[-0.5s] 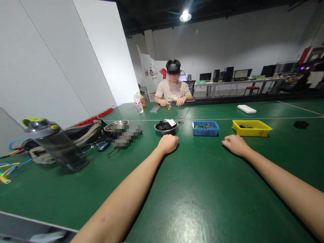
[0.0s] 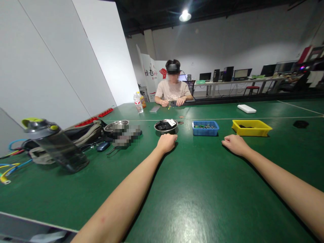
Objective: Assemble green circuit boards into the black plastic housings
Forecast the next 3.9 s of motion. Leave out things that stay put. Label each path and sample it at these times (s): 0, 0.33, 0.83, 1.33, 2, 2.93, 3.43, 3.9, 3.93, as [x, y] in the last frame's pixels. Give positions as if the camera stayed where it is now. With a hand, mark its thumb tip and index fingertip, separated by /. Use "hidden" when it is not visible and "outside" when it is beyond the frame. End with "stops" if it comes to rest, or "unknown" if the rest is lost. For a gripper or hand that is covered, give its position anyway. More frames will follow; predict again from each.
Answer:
left hand: [172, 142]/[174, 143] [171, 141]/[173, 142] [175, 141]/[174, 142] [183, 141]/[179, 146] [164, 137]/[163, 128] [156, 129]/[157, 127] unknown

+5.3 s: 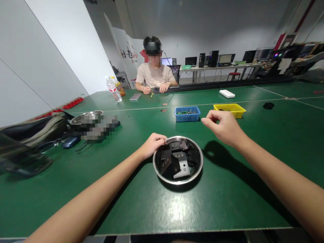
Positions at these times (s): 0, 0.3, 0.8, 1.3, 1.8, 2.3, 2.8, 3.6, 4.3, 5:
steel bowl of black housings: [178, 161] [180, 165] [179, 165] [179, 165] [179, 164] [179, 163] [176, 158] [142, 119] [147, 119] [147, 119]
black plastic housing: hidden hidden hidden [191, 148] [189, 147] [189, 146] [189, 140] [190, 139] [180, 150] [183, 149]
left hand: [165, 144]/[167, 148] [168, 150]/[168, 155] [168, 149]/[162, 154] [167, 149]/[161, 154] [167, 148]/[162, 153] [166, 148]/[163, 153] [163, 145]/[162, 149] [136, 125]/[137, 126] [182, 161]/[184, 145] [178, 154]/[181, 145]
right hand: [202, 120]/[210, 127] [191, 154]/[184, 142] [189, 153]/[183, 146] [195, 151]/[186, 144] [195, 151]/[192, 151] [195, 148]/[195, 148] [194, 145]/[195, 145] [194, 144]/[195, 146] [186, 154]/[184, 155] [186, 156]/[186, 146]

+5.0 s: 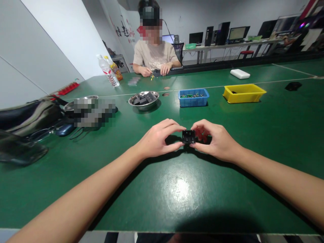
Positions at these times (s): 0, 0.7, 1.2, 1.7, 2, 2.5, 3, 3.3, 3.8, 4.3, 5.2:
left hand: [183, 143]/[186, 132] [183, 145]/[188, 137] [188, 153]/[190, 139] [188, 154]/[186, 140] [186, 150]/[185, 137] [184, 148]/[184, 136] stops
right hand: [192, 145]/[192, 133] [190, 148]/[199, 143] [189, 150]/[194, 142] [191, 152]/[193, 141] [191, 152]/[195, 139] [191, 150]/[194, 138] [192, 148]/[194, 135] stops

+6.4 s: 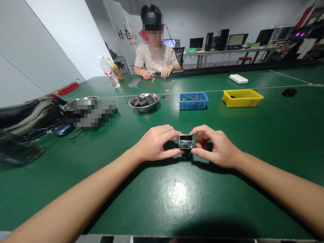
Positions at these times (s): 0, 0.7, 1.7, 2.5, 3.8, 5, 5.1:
black plastic housing: [186, 142] [186, 142] [182, 139] [186, 139] [168, 125] [164, 126] [164, 126]
left hand: [184, 151]/[184, 139] [184, 151]/[184, 139] [179, 147]/[180, 136] [182, 146]/[183, 135] [171, 131]/[166, 124] [170, 132]/[168, 120] [169, 132]/[168, 120]
right hand: [191, 153]/[191, 137] [191, 152]/[191, 138] [190, 151]/[187, 134] [191, 148]/[186, 135] [193, 145]/[192, 147] [199, 113]/[201, 102] [198, 110]/[199, 101]

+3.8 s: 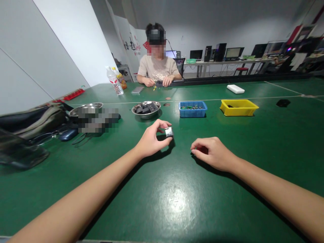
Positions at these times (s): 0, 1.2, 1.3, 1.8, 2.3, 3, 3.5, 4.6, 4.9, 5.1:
blue bin of circuit boards: [193, 109] [193, 109] [191, 109] [194, 124] [196, 131] [195, 134] [194, 134] [193, 133] [199, 127] [200, 123]
small green circuit board: hidden hidden hidden hidden hidden hidden [179, 134] [178, 130] [181, 133] [186, 139]
left hand: [172, 138]/[167, 131] [170, 139]/[169, 127] [170, 139]/[170, 127] [168, 137]/[166, 131] [167, 138]/[168, 127] [177, 141]/[179, 139] [177, 138]/[177, 135] [176, 136]/[180, 133] [177, 140]/[181, 136] [181, 145]/[184, 143]
right hand: [193, 152]/[192, 153] [199, 121]/[200, 110] [198, 118]/[199, 109] [207, 132]/[206, 131] [213, 141]/[212, 143] [209, 148]/[211, 147] [207, 150]/[209, 148] [207, 148]/[209, 147] [209, 135]/[213, 139] [208, 128]/[211, 131]

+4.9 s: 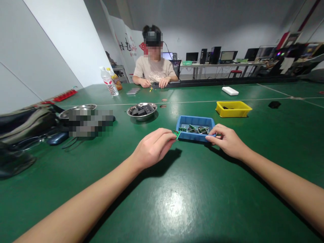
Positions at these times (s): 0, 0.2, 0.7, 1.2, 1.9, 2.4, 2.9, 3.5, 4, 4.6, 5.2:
blue bin of circuit boards: [195, 129] [196, 125] [185, 110] stops
small green circuit board: [178, 136] [182, 142] [180, 146] [178, 142] [181, 143] [180, 142] [180, 143] [181, 137] [180, 137] [180, 137] [179, 139]
left hand: [173, 142]/[177, 139] [178, 147]/[180, 146] [177, 148]/[179, 149] [176, 140]/[175, 138] [180, 151]/[182, 139] [179, 148]/[178, 140] [178, 148]/[178, 140] [177, 128]/[177, 125] [181, 101]/[181, 107] [179, 146]/[179, 131] [178, 146]/[178, 135]
right hand: [205, 137]/[209, 140] [204, 130]/[207, 133] [191, 111]/[192, 112] [188, 134]/[189, 129] [182, 149]/[181, 139] [182, 149]/[181, 138] [182, 149]/[180, 139] [181, 143]/[180, 135] [181, 142]/[181, 134] [181, 143]/[180, 134] [182, 146]/[181, 136]

